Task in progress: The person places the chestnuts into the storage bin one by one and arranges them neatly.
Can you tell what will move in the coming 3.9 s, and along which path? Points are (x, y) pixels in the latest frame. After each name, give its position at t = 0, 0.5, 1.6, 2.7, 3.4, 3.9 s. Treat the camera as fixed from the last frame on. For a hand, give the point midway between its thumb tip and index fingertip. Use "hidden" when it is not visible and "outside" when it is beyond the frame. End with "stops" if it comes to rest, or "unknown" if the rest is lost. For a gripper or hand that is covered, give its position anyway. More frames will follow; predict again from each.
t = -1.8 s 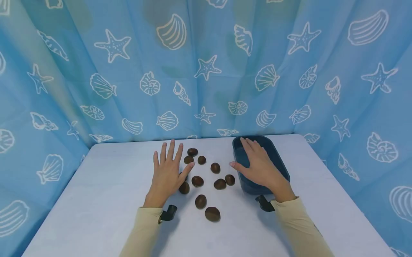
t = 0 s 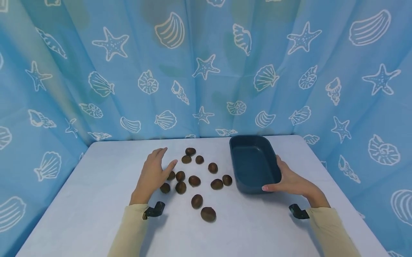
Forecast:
brown chestnut: (165, 188) (165, 188) (165, 188) (176, 177) (198, 168) (220, 162)
left hand: (176, 154) (167, 163) (170, 187) (182, 177) (200, 167) (222, 161)

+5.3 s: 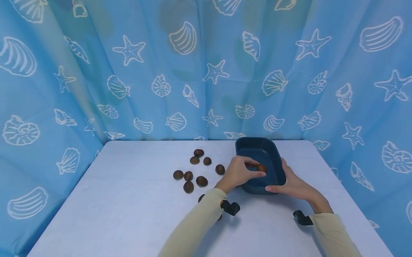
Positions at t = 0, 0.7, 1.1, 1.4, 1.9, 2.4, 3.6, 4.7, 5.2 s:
brown chestnut: (262, 169) (265, 178) (266, 181) stops
left hand: (263, 167) (266, 177) (266, 180) (266, 181) (265, 181) (261, 168) (183, 158) (182, 173) (182, 173)

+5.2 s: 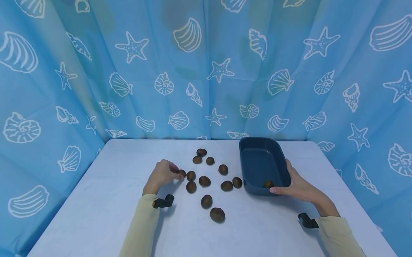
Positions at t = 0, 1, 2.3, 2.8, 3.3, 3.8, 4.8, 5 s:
brown chestnut: (182, 173) (189, 163) (234, 161) (249, 165) (258, 169) (259, 174) (260, 181) (261, 182)
left hand: (185, 172) (193, 162) (235, 160) (250, 164) (259, 167) (261, 173) (260, 179) (261, 179)

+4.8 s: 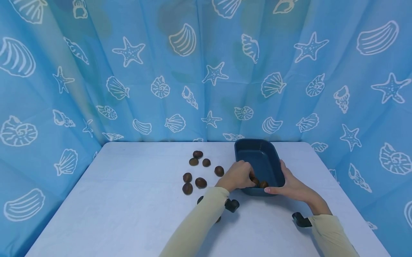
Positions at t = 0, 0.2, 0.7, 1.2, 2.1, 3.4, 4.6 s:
left hand: (255, 180) (256, 180) (257, 182) (257, 183) (227, 160) (193, 173) (192, 174)

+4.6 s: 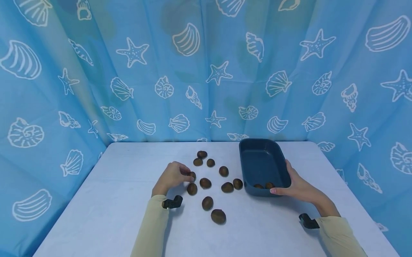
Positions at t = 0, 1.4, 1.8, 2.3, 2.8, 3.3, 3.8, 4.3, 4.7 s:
brown chestnut: (192, 176) (221, 161) (235, 160) (252, 162) (257, 169) (258, 174) (258, 178) (260, 180) (263, 181)
left hand: (196, 174) (224, 160) (238, 159) (254, 161) (260, 168) (261, 173) (261, 176) (262, 178) (264, 179)

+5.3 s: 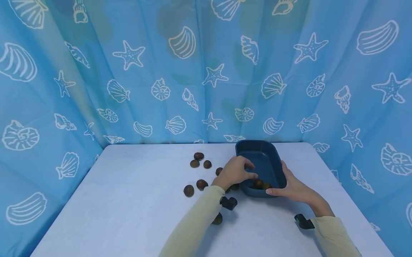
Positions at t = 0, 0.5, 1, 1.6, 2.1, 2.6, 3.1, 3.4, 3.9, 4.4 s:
brown chestnut: (202, 184) (202, 184) (202, 184) (202, 184) (202, 184) (202, 184) (203, 183) (204, 180) (212, 170) (224, 163)
left hand: (256, 170) (222, 163) (208, 173) (206, 180) (206, 182) (206, 183) (206, 183) (207, 180) (214, 169) (225, 163)

